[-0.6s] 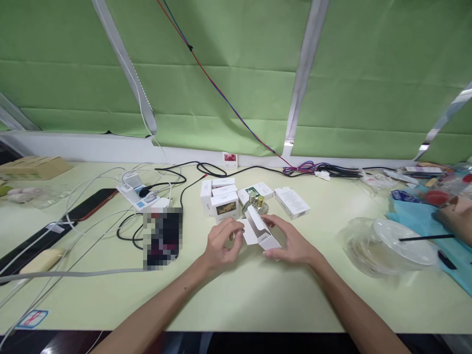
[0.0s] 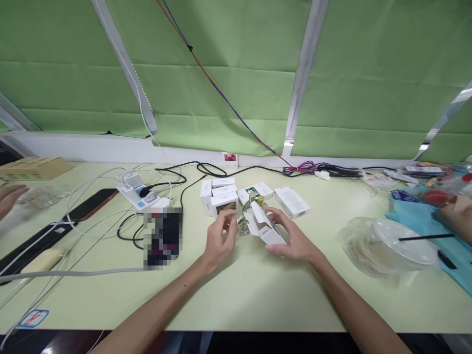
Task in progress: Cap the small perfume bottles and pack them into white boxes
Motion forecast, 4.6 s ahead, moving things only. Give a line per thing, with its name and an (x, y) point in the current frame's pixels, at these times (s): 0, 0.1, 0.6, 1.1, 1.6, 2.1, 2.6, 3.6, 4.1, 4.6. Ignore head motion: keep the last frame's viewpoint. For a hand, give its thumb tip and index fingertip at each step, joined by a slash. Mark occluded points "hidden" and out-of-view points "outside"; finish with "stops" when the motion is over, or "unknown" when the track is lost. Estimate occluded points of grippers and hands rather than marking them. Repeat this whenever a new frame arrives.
small glass perfume bottle with silver cap: (244, 226) (244, 226) (244, 226) (248, 224) (233, 216) (232, 215) (234, 217) (236, 217) (236, 219) (233, 219)
left hand: (236, 220)/(237, 217) (240, 221)/(238, 216) (250, 232)/(251, 208) (249, 232)/(251, 209) (239, 221)/(229, 198) (240, 221)/(221, 198) (241, 221)/(224, 199) (245, 223)/(232, 203) (245, 224)/(230, 203) (238, 218)/(223, 202)
right hand: (266, 248)/(264, 210) (268, 245)/(268, 206) (268, 233)/(274, 199) (263, 236)/(271, 201) (262, 236)/(271, 202) (261, 240)/(268, 204) (261, 248)/(261, 209) (259, 257)/(256, 214) (259, 262)/(259, 211) (262, 255)/(262, 208)

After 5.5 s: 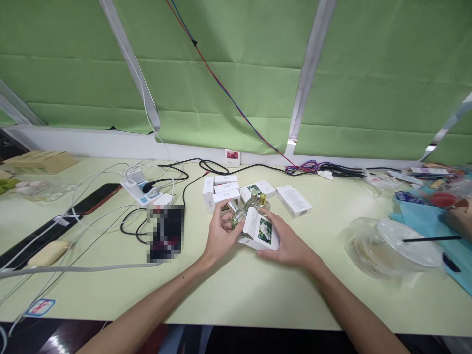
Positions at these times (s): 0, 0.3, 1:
left hand: (247, 220)/(232, 201) (249, 225)/(235, 205) (249, 227)/(241, 211)

